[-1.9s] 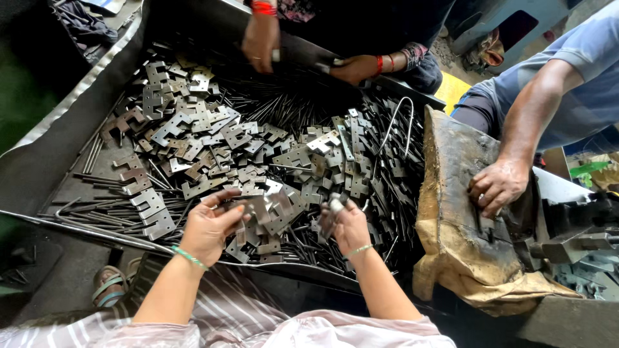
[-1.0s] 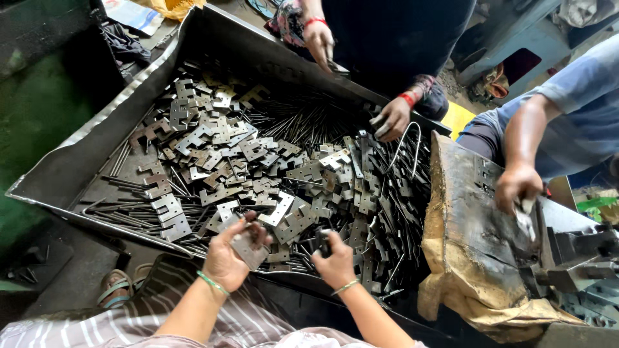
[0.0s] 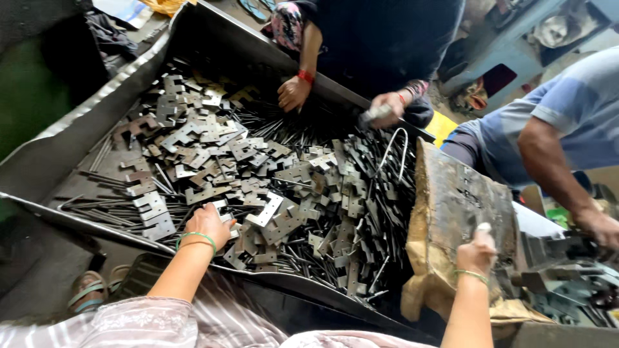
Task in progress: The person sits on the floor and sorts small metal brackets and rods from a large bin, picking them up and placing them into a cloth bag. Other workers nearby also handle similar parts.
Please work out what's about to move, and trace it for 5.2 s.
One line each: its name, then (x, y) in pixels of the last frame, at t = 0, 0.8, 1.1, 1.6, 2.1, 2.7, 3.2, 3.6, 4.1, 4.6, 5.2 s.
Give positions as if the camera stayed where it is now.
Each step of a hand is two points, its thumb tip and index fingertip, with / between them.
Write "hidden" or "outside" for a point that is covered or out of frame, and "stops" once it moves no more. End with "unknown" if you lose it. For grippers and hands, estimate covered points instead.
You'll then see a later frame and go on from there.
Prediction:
notched steel hinge plate: (222, 213) (252, 203) (305, 249) (278, 228) (338, 234) (471, 251) hidden hidden hidden hidden hidden
notched steel hinge plate: hidden (336, 235) (368, 236) (348, 237) (343, 246) (484, 257) hidden hidden hidden hidden hidden
notched steel hinge plate: hidden hidden (287, 220) (287, 220) (287, 220) (290, 212) (275, 199) (296, 211) (302, 259) (291, 240) (427, 220)
notched steel hinge plate: hidden hidden hidden hidden hidden hidden hidden (374, 230) (364, 240) (362, 239) (428, 225)
left hand: (233, 222)/(208, 209) (264, 219)/(274, 198) (297, 245)/(296, 241) (296, 227)/(298, 224) (325, 265)/(313, 233) (281, 240)/(295, 225) (254, 197)/(252, 193) (280, 230)/(280, 204) (291, 252)/(292, 252) (308, 224)/(313, 219) (264, 233)/(242, 222)
right hand: (471, 235)/(472, 228) (334, 233)/(335, 223) (387, 236)/(393, 225) (357, 251)/(359, 231) (354, 254)/(354, 231) (425, 237)/(429, 225) (334, 243)/(323, 231) (392, 221)/(391, 217) (364, 244)/(368, 222) (366, 244)/(372, 223) (430, 237)/(434, 223)

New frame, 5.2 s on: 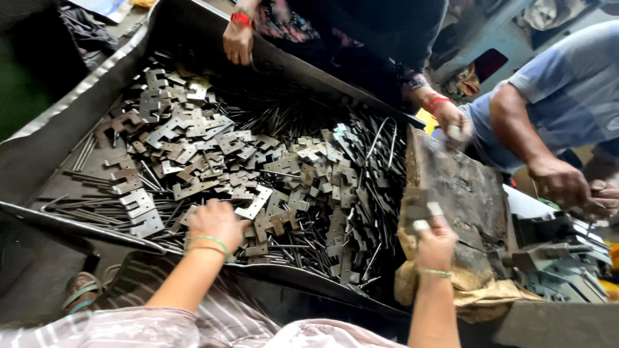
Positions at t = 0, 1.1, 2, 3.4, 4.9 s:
notched steel hinge plate: (417, 208) (456, 227) hidden hidden hidden
notched steel hinge plate: (418, 213) (471, 234) hidden hidden hidden
notched steel hinge plate: hidden (311, 241) (271, 227) (438, 194) (451, 234)
notched steel hinge plate: hidden (350, 259) (339, 227) (439, 200) (466, 242)
left hand: (253, 227)/(231, 217) (303, 247)/(302, 237) (282, 224)/(286, 217) (222, 237)/(213, 219) (206, 211)/(205, 213)
right hand: (420, 224)/(424, 210) (350, 261)/(357, 251) (346, 236)/(347, 221) (433, 216)/(438, 200) (298, 242)/(306, 219)

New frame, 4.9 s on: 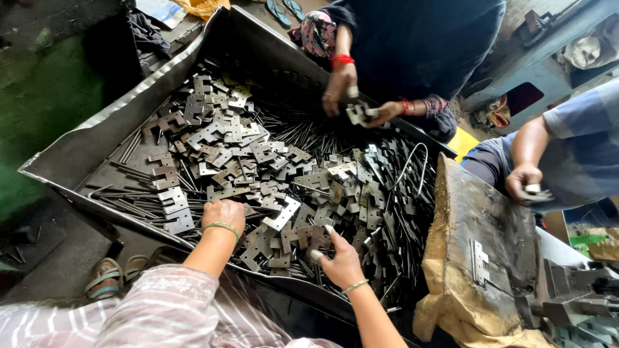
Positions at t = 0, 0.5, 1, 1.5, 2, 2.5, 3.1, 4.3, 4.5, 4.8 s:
notched steel hinge plate: hidden (199, 204) (287, 250) (487, 229) (485, 264) hidden hidden hidden hidden hidden
notched steel hinge plate: (318, 240) (366, 232) (291, 254) (489, 232) (501, 274) hidden hidden hidden hidden hidden
notched steel hinge plate: hidden hidden hidden hidden (255, 218) (229, 195) hidden hidden (234, 193) (274, 244)
notched steel hinge plate: hidden hidden hidden hidden hidden hidden (361, 249) (364, 257) (368, 253) (321, 239)
left hand: (235, 212)/(233, 214) (206, 187)/(211, 186) (285, 228)/(298, 230) (231, 230)/(238, 222) (257, 234)/(251, 218) (241, 200)/(240, 199) (227, 220)/(225, 218) (249, 213)/(249, 211) (246, 197)/(248, 201) (275, 225)/(291, 222)
right hand: (319, 253)/(329, 231) (369, 229)/(364, 212) (295, 259)/(294, 246) (471, 245)/(477, 232) (364, 231)/(356, 221) (336, 231)/(330, 222) (372, 242)/(364, 233) (367, 245)/(357, 237) (364, 250)/(364, 232) (316, 252)/(315, 233)

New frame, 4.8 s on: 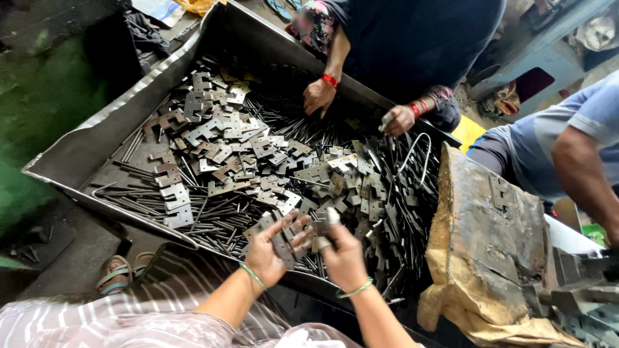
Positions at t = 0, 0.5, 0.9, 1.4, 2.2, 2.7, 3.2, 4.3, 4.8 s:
notched steel hinge plate: (275, 238) (442, 214) (462, 234) (487, 260) hidden hidden hidden hidden hidden
notched steel hinge plate: (322, 232) (444, 220) (470, 241) (502, 268) hidden hidden hidden hidden hidden
notched steel hinge plate: hidden hidden hidden (267, 207) (252, 218) (239, 189) (275, 240) hidden hidden
notched steel hinge plate: hidden hidden hidden hidden hidden (348, 250) (306, 244) hidden hidden
notched steel hinge plate: hidden hidden hidden hidden hidden hidden hidden (288, 178) (253, 199)
left hand: (276, 220)/(292, 216) (292, 247)/(292, 233) (285, 241)/(291, 219) (256, 211)/(257, 203) (235, 225)/(247, 213) (243, 195)/(245, 192) (276, 224)/(292, 220) (282, 186)/(282, 177) (254, 208)/(255, 200)
right hand: (318, 245)/(316, 226) (446, 237)/(449, 224) (457, 239)/(465, 227) (332, 229)/(325, 217) (347, 220)/(345, 204) (347, 253)/(347, 241) (314, 254)/(314, 230) (362, 213)/(362, 200) (358, 219)/(351, 200)

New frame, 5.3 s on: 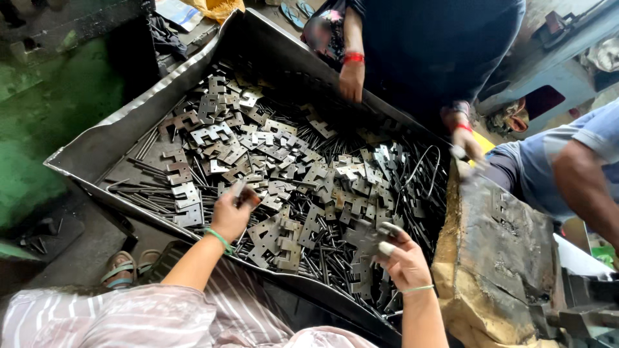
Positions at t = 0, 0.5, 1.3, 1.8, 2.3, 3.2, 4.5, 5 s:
notched steel hinge plate: (238, 191) (296, 262) (412, 272) (495, 280) (495, 280) hidden hidden hidden
notched steel hinge plate: (365, 238) (312, 245) (438, 273) (508, 288) (508, 288) hidden hidden hidden
notched steel hinge plate: hidden hidden hidden (264, 191) (257, 203) (245, 225) (493, 276) (493, 276)
notched steel hinge plate: hidden hidden hidden hidden hidden (354, 243) (509, 285) (509, 285)
left hand: (254, 196)/(253, 196) (289, 232)/(307, 234) (291, 227)/(287, 224) (260, 184)/(268, 183) (248, 239)/(232, 224) (255, 214)/(266, 206) (266, 195)/(276, 186) (247, 220)/(251, 219)
right hand: (387, 243)/(386, 228) (310, 252)/(313, 225) (491, 274)/(503, 257) (331, 220)/(337, 197) (344, 219)/(344, 206) (359, 256)/(357, 235) (365, 224)/(347, 211) (355, 224)/(345, 212)

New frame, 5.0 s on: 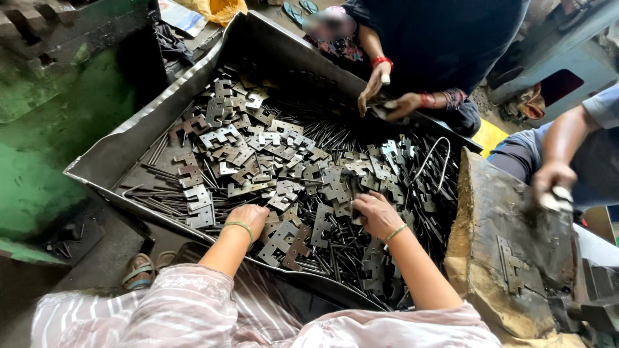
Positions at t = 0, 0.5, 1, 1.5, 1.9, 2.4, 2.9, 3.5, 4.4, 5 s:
notched steel hinge plate: (265, 193) (261, 193) (257, 194) (309, 242) (458, 221) (511, 257) (511, 257) hidden hidden hidden
notched steel hinge plate: (358, 213) (374, 241) (383, 244) (314, 248) (460, 228) (529, 267) (529, 267) hidden hidden hidden
rusty notched hinge plate: (297, 247) (297, 247) (297, 247) hidden hidden hidden (260, 194) (264, 210) (269, 229) (307, 231)
notched steel hinge plate: hidden hidden hidden hidden hidden hidden hidden hidden (404, 226) (319, 231)
left hand: (256, 218)/(260, 217) (251, 223)/(252, 225) (265, 197)/(265, 199) (300, 216)/(319, 219) (310, 256)/(292, 228) (296, 247)/(301, 227) (264, 205)/(269, 188) (312, 247)/(309, 241) (277, 217)/(288, 212) (306, 234)/(313, 228)
right hand: (365, 217)/(353, 205) (380, 236)/(384, 229) (389, 238)/(380, 231) (320, 260)/(317, 231) (463, 245)/(467, 225) (434, 239)/(441, 233) (389, 240)/(394, 233) (388, 249)/(395, 240) (413, 233)/(419, 208) (323, 250)/(317, 225)

